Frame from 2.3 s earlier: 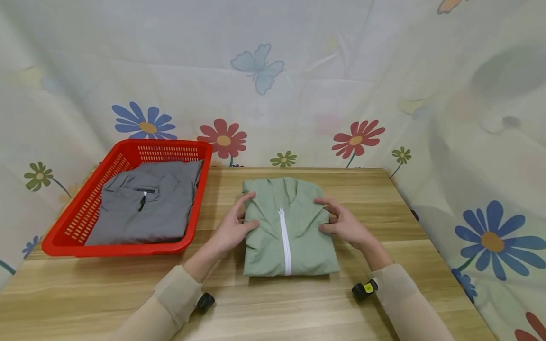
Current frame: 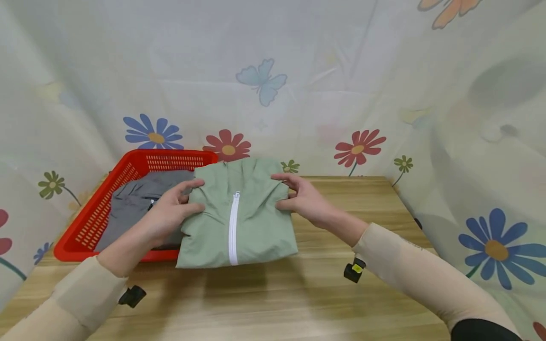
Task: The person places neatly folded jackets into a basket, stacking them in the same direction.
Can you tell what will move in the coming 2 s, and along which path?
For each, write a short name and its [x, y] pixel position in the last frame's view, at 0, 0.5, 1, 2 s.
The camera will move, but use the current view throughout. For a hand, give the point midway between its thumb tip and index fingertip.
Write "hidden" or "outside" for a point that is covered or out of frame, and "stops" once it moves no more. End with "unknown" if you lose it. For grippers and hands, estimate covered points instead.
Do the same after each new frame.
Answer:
folded green jacket with white zipper: [238, 213] [220, 209] [199, 205] hidden
left hand: [201, 192] [186, 186] [166, 183] unknown
right hand: [267, 190] [252, 187] [233, 182] unknown

